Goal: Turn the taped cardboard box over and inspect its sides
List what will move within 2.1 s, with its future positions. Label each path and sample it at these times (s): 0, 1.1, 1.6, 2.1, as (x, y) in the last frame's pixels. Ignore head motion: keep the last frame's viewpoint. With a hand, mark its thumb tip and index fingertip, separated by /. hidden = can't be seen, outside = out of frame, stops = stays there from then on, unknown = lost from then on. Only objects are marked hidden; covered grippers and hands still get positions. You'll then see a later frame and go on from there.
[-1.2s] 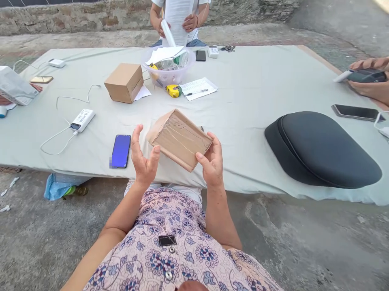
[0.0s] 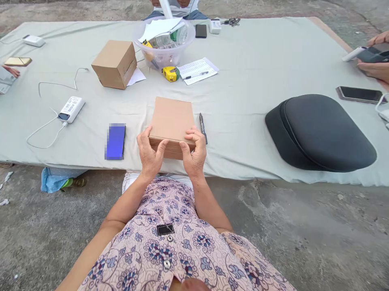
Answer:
taped brown cardboard box: (173, 126) (165, 123) (171, 128) (171, 128)
left hand: (168, 140)/(152, 126) (181, 153)/(174, 143) (152, 145)/(154, 135) (162, 140)/(139, 124)
right hand: (181, 141)/(185, 139) (177, 145)/(175, 139) (201, 134)/(201, 127) (180, 139)/(200, 123)

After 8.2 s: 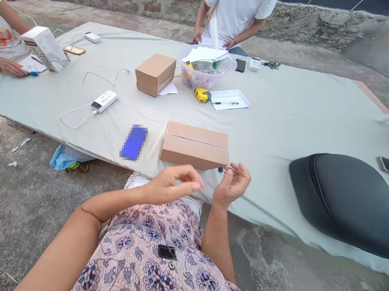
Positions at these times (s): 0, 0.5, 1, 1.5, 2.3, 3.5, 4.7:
taped brown cardboard box: (195, 145) (196, 145) (198, 142) (199, 142) (193, 133) (205, 139) (200, 142)
left hand: (201, 185)/(200, 191) (174, 145)/(167, 131) (175, 137)/(170, 126) (177, 133)/(175, 123) (160, 125)/(156, 116) (187, 130)/(188, 112) (171, 129)/(169, 121)
right hand: (230, 170)/(238, 164) (219, 167)/(221, 161) (214, 164)/(219, 159) (208, 166)/(213, 162) (203, 151)/(206, 139) (213, 153)/(231, 137) (210, 160)/(223, 152)

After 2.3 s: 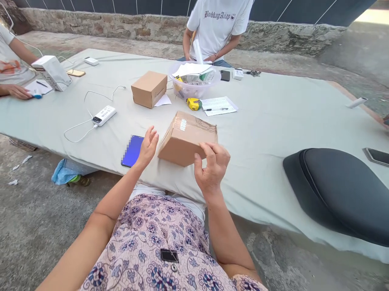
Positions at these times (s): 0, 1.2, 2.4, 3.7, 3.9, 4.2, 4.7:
taped brown cardboard box: (188, 139) (199, 144) (195, 148) (191, 148) stops
left hand: (158, 134)/(154, 126) (182, 137)/(182, 121) (168, 137)/(166, 130) (170, 155)/(166, 148) (169, 153)/(163, 151) (176, 156)/(169, 148) (182, 159)/(171, 147)
right hand: (198, 155)/(199, 144) (208, 156)/(221, 141) (207, 164)/(218, 156) (207, 167)/(215, 163) (207, 166)/(213, 163) (200, 163)/(212, 163) (195, 161)/(219, 151)

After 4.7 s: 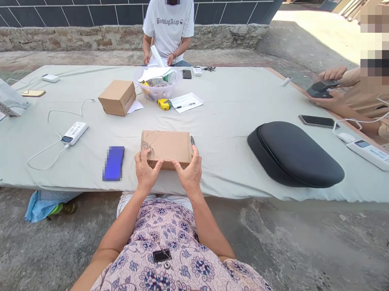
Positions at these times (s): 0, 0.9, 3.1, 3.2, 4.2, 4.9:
taped brown cardboard box: (167, 150) (169, 146) (171, 139) (171, 140) (167, 155) (167, 154)
left hand: (162, 160)/(150, 151) (149, 160)/(142, 159) (166, 142)/(153, 131) (165, 143)/(153, 132) (153, 155)/(137, 149) (165, 163)/(145, 147)
right hand: (173, 159)/(192, 145) (180, 162)/(188, 154) (111, 271)/(118, 249) (125, 239)/(133, 228) (187, 158)/(192, 154) (174, 162)/(185, 151)

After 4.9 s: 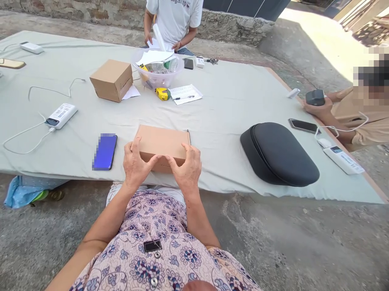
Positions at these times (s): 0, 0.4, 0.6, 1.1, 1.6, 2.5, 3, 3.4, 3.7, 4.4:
taped brown cardboard box: (162, 146) (157, 142) (157, 145) (158, 151) (161, 143) (162, 138) (162, 136) (167, 137) stops
left hand: (160, 155)/(140, 137) (140, 151)/(136, 137) (136, 151)/(133, 135) (143, 151)/(123, 132) (149, 153)/(142, 144) (162, 159)/(152, 143) (164, 161)/(148, 141) (159, 158)/(151, 141) (156, 154)/(148, 137) (160, 152)/(150, 137)
right hand: (169, 154)/(181, 144) (180, 155)/(186, 141) (176, 155)/(193, 138) (185, 152)/(187, 147) (186, 151)/(189, 148) (183, 155)/(181, 149) (171, 160)/(163, 154) (152, 167)/(149, 151) (174, 161)/(178, 148) (174, 157)/(179, 144)

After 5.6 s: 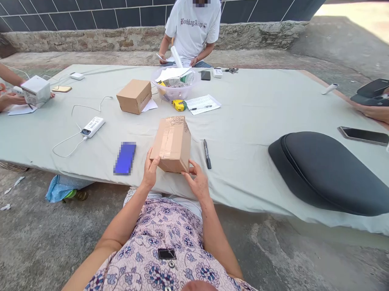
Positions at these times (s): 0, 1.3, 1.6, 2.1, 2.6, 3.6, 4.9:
taped brown cardboard box: (171, 144) (174, 148) (174, 147) (180, 150) (178, 152) (175, 149) (180, 149)
left hand: (158, 154)/(156, 144) (160, 156)/(144, 147) (160, 157)/(147, 146) (157, 156)/(159, 148) (172, 162)/(157, 149) (160, 159)/(148, 145) (156, 159)/(152, 156)
right hand: (183, 171)/(188, 159) (175, 175)/(172, 160) (164, 177)/(163, 159) (198, 163)/(207, 154) (183, 166)/(203, 152) (196, 165)/(199, 158) (204, 165)/(211, 162)

